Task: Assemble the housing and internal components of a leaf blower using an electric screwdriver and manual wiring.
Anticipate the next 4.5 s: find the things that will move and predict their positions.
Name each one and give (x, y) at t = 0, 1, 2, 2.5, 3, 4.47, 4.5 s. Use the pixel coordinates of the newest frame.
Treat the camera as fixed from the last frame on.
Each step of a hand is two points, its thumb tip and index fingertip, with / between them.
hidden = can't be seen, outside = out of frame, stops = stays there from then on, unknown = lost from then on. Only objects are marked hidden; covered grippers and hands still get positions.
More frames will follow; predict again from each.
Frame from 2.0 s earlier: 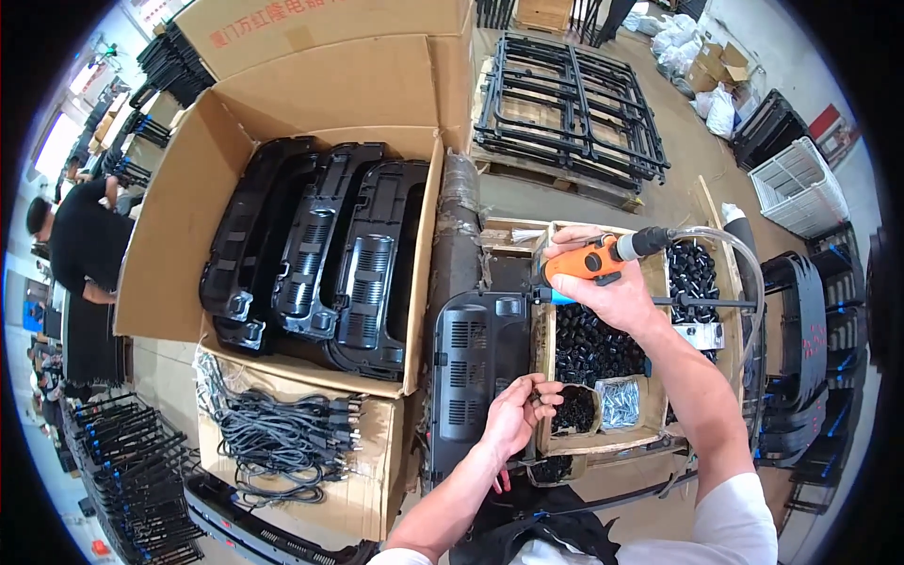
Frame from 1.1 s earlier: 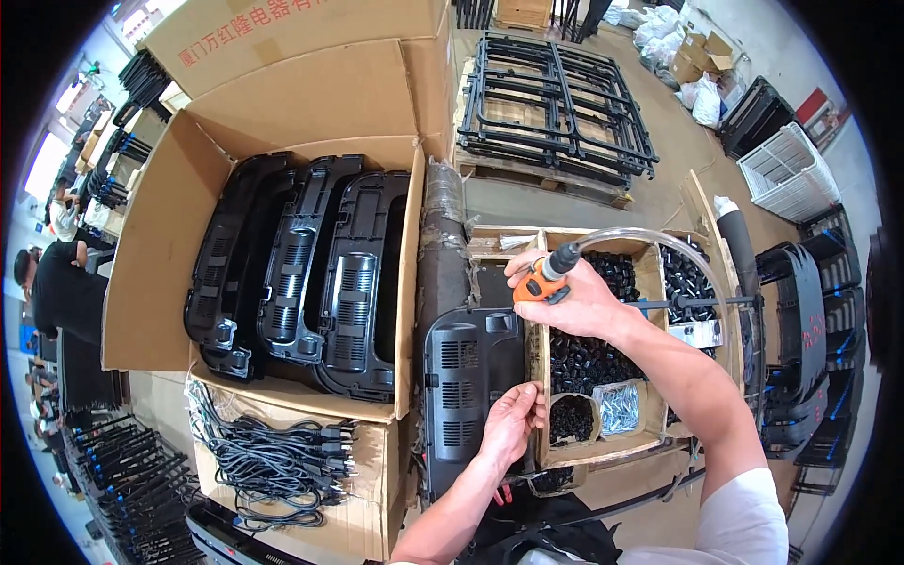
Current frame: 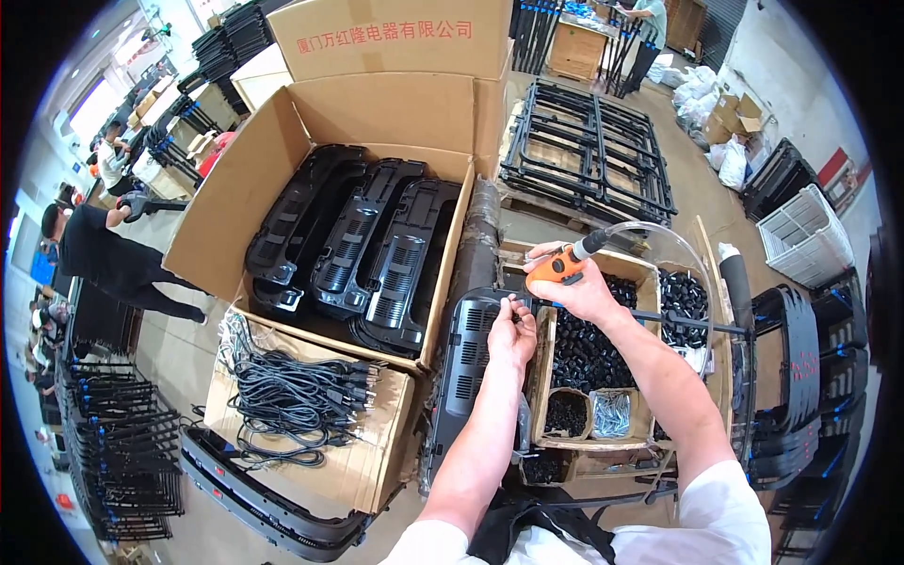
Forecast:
orange pneumatic screwdriver: (561, 264) (522, 254) (521, 279) (501, 291) (478, 294) (690, 480) (692, 480)
handful of small black screws: hidden hidden hidden hidden (532, 390) (539, 466) (539, 467)
left hand: (501, 299)/(511, 297) (516, 335)/(529, 331) (468, 316)/(480, 314) (468, 318)/(480, 315) (519, 371)/(529, 369) (535, 448)/(555, 451) (535, 448)/(554, 451)
right hand: (535, 289)/(534, 258) (503, 275)/(502, 254) (499, 303)/(495, 269) (481, 314)/(476, 279) (462, 317)/(459, 296) (677, 479)/(691, 454) (679, 480)/(693, 456)

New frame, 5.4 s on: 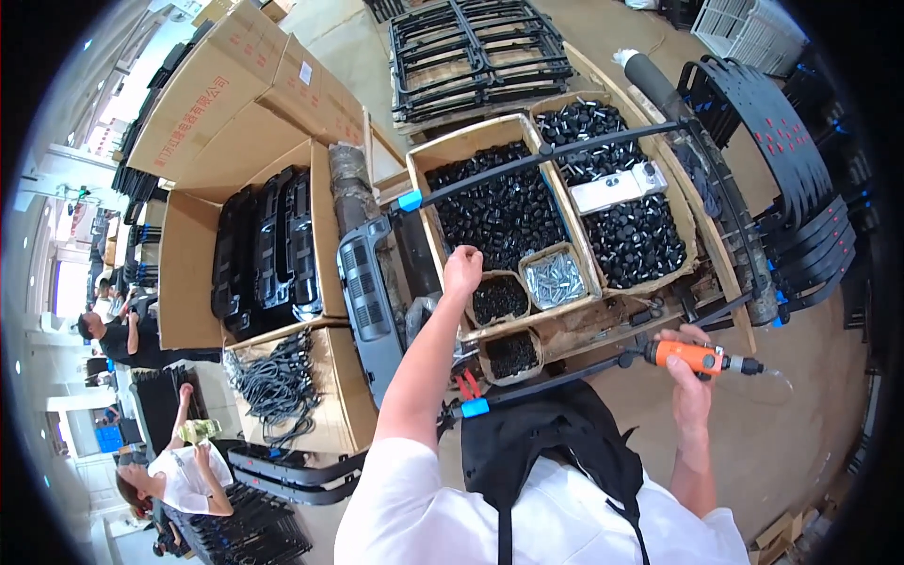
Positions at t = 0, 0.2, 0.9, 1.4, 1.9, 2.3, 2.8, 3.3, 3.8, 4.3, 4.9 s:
orange pneumatic screwdriver: (688, 357) (681, 375) (586, 257) (532, 231) stops
small black plastic knob: hidden hidden (490, 257) (476, 357) (498, 351) (493, 363) hidden hidden hidden hidden hidden
left hand: (475, 254)/(471, 253) (491, 244)/(484, 228) (483, 252)/(491, 245) (466, 348)/(477, 337) (489, 344)/(498, 334) (484, 356)/(492, 346) (501, 349)/(507, 342) (491, 346)/(499, 342) (471, 336)/(481, 334) (451, 337)/(462, 332) (444, 396)/(451, 388)
right hand: (672, 359)/(684, 326) (666, 381)/(683, 346) (570, 257)/(582, 238) (539, 250)/(541, 246) (560, 275)/(560, 271) (549, 270)/(553, 265) (526, 253)/(532, 268) (478, 330)/(486, 327) (461, 343)/(463, 336) (452, 358)/(440, 349) (405, 357)/(396, 343)

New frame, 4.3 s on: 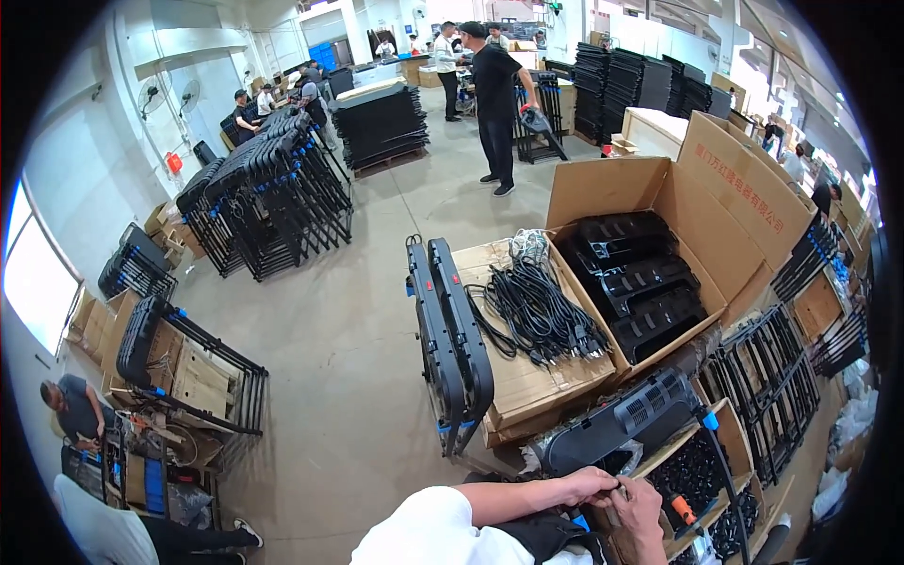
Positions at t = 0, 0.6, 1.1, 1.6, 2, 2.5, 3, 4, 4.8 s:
left hand: (618, 481)/(621, 488) (584, 495)/(585, 497) (577, 492)/(583, 494) (584, 467)/(584, 472) (594, 451)/(598, 459) (594, 445)/(599, 454) (590, 449)/(595, 460) (589, 447)/(592, 453) (585, 444)/(589, 448)
right hand: (616, 493)/(621, 481) (611, 453)/(619, 442) (586, 430)/(593, 418) (597, 436)/(602, 428) (610, 441)/(610, 435) (608, 434)/(607, 428) (594, 450)/(599, 441) (654, 387)/(658, 381) (660, 391)/(667, 381)

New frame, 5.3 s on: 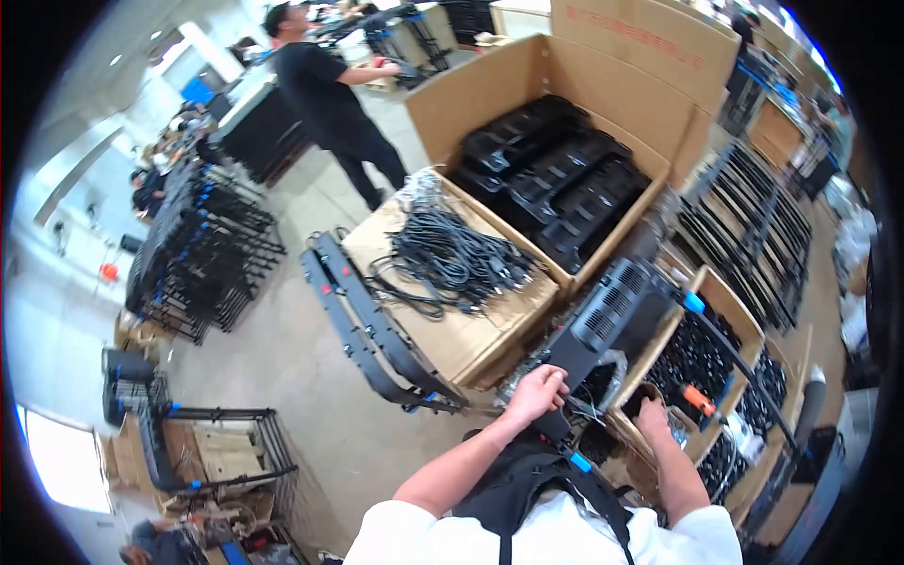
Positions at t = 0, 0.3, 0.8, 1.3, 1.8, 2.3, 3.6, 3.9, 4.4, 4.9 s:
orange pneumatic screwdriver: (699, 401) (699, 401) (699, 401) (699, 401) (699, 401) (690, 397) (714, 425) (699, 428) (677, 410) (667, 346)
second handful of small black screws: hidden hidden hidden (651, 397) (638, 409) (601, 433) (608, 405) (618, 397) (606, 386) (605, 374)
left hand: (558, 374)/(564, 376) (554, 370)/(560, 371) (578, 380)/(585, 383) (624, 385)/(633, 394) (633, 392)/(642, 397) (615, 415)/(619, 422) (615, 382)/(622, 392) (624, 371)/(631, 382) (608, 360)/(617, 370) (601, 351)/(614, 355)
right hand: (637, 419)/(645, 404) (635, 407)/(639, 394) (639, 403)/(640, 399) (652, 405)/(649, 400) (658, 415)/(660, 404) (685, 392)/(688, 395) (689, 415)/(703, 400) (670, 420)/(690, 400) (649, 406)/(667, 387) (644, 346)/(661, 323)

